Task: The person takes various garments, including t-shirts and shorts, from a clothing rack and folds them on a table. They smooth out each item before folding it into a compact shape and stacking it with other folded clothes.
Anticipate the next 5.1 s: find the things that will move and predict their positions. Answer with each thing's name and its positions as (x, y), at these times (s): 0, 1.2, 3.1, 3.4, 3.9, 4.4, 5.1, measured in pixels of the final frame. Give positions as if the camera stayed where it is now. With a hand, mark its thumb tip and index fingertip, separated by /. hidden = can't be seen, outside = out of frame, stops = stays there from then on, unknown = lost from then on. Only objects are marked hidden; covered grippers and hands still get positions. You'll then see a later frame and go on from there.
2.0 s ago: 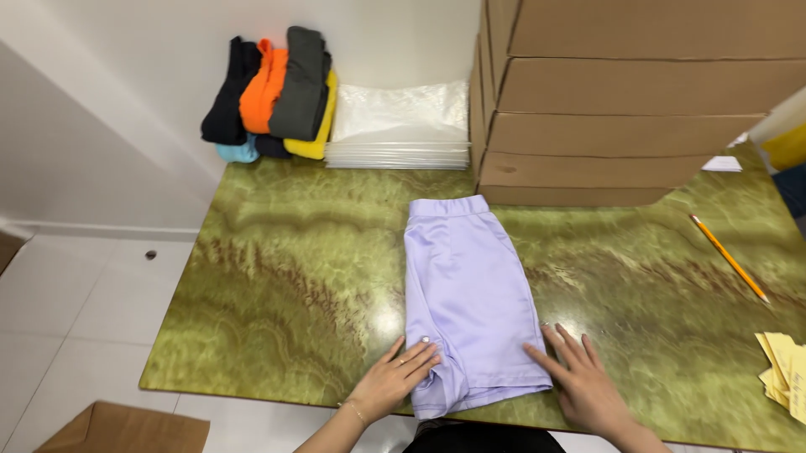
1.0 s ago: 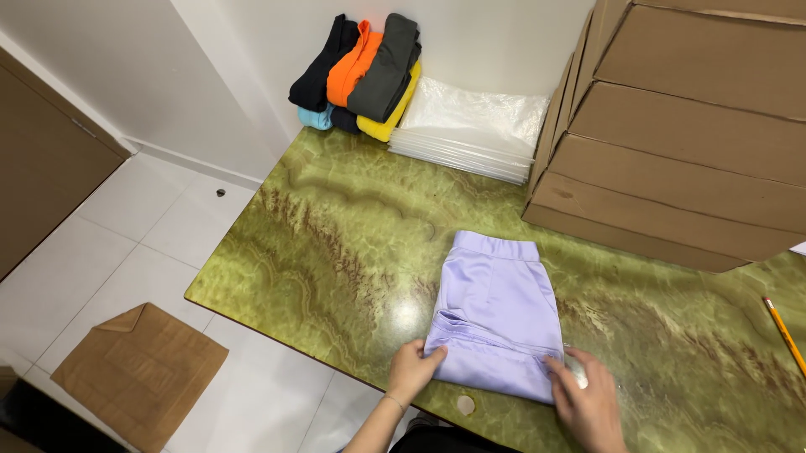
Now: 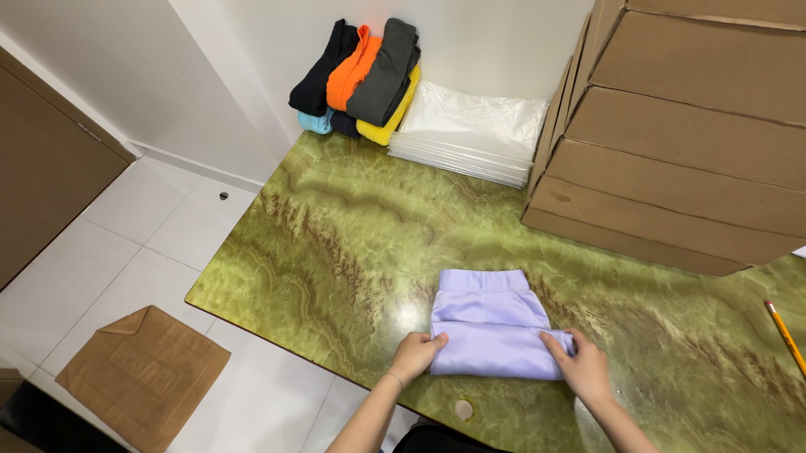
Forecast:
lavender satin shorts: (494, 327) (475, 332) (394, 75) (386, 63) (379, 72) (379, 72) hidden
left hand: (447, 336)/(431, 355) (437, 313)/(413, 301) (390, 65)/(371, 51) (381, 67)/(377, 41) (443, 152)/(452, 146) (670, 345)/(683, 348) unknown
right hand: (543, 336)/(557, 338) (511, 326)/(531, 315) unknown

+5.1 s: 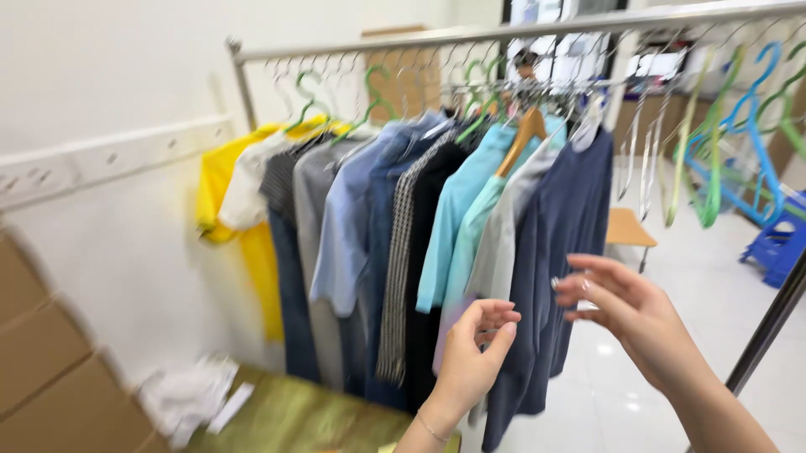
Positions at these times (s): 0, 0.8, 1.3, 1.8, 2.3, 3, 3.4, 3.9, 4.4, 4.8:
navy t-shirt with red logo: (567, 252) (559, 231) (578, 224) (576, 219) (533, 277) (527, 278) (546, 345) (557, 420) outside outside
silver wire hanger: (587, 128) (577, 123) (586, 114) (600, 195) (630, 159) (616, 168) (578, 128) (578, 128) hidden hidden
left hand: (508, 325)/(510, 309) (558, 195)/(551, 164) (597, 143)/(581, 148) (663, 256)/(625, 268) (580, 254)/(540, 241) (543, 229)/(539, 246) (556, 288)/(562, 300) (554, 375)/(545, 382) outside outside
right hand: (580, 282)/(566, 262) (566, 126)/(565, 123) (577, 116)/(575, 106) (585, 168)/(593, 170) (623, 105)/(614, 118) (607, 132)/(612, 115) (593, 319)/(570, 325) (598, 388)/(593, 393) (651, 372)/(634, 370) (743, 403)/(730, 401)

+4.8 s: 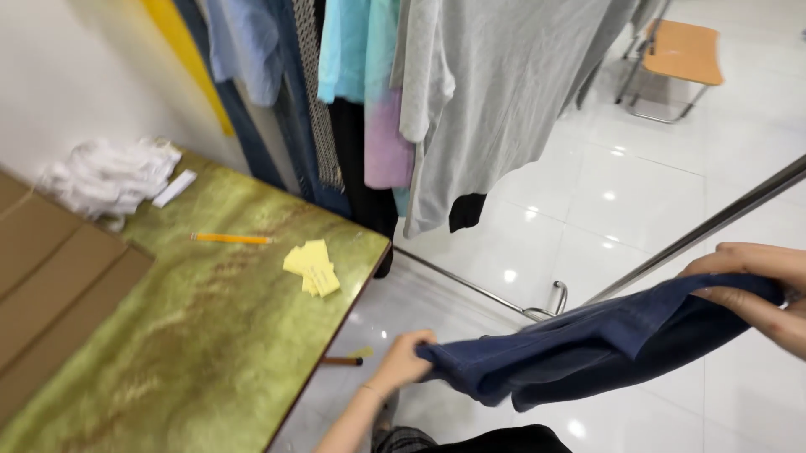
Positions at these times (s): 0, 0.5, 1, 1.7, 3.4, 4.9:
navy t-shirt with red logo: (592, 346) (544, 371) (396, 400) outside outside outside
left hand: (434, 361)/(431, 357) outside/(307, 452) outside/(390, 442) outside outside outside
right hand: (691, 288)/(676, 283) (587, 300)/(543, 301) (368, 399)/(351, 394) outside (151, 275)/(161, 271) (232, 340)/(247, 315)

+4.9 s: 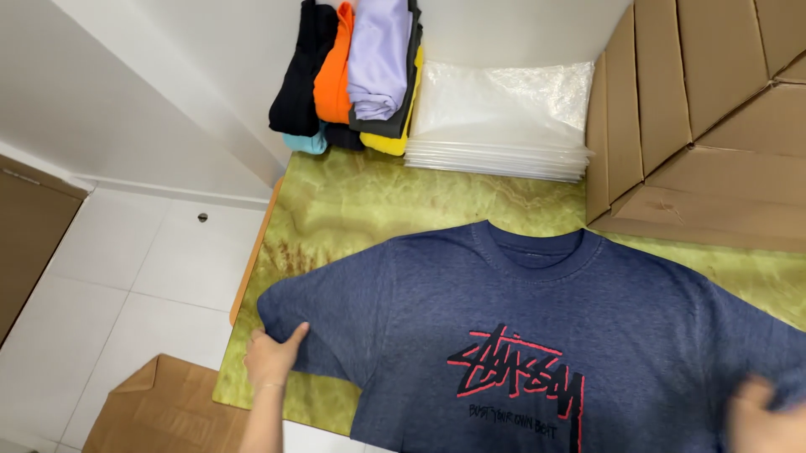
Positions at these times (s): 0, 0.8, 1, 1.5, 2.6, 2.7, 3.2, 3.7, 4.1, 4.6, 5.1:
navy t-shirt with red logo: (529, 346) (530, 349) (533, 350) (545, 356) (544, 348) (546, 348) (554, 364) (549, 365) (542, 355) (535, 349) (537, 348)
left hand: (305, 324)/(260, 331) (340, 317)/(339, 306) (471, 376)/(443, 316) (430, 288)/(421, 258) (480, 384)/(473, 387) (482, 396)/(473, 397) (483, 362)/(476, 331) (510, 336)/(507, 309) (560, 319)/(566, 330) (554, 319)/(548, 322) (447, 270)/(441, 264)
right hand: (759, 378)/outside (605, 338)/(619, 321) (603, 337)/(619, 321) outside (512, 296)/(518, 308) (514, 302)/(520, 313) outside outside (630, 382)/(648, 373) (570, 417)/(575, 404) (687, 340)/(695, 324)

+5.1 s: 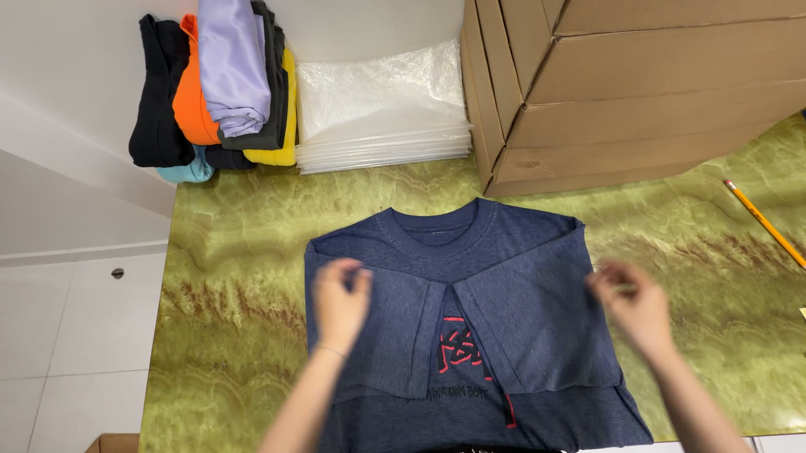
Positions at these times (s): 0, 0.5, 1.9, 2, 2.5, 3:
navy t-shirt with red logo: (463, 327) (457, 318) (470, 368) (472, 367) (478, 396) (466, 368)
left hand: (364, 274)/(358, 269) (338, 265)/(331, 252) (350, 344)/(344, 316) (351, 344)/(348, 315) (357, 401)/(345, 379) (340, 331)/(334, 317)
right hand: (587, 284)/(592, 268) (564, 241)/(562, 226) (573, 319)/(569, 294) (571, 320)/(569, 299) (590, 384)/(591, 355) (575, 302)/(572, 288)

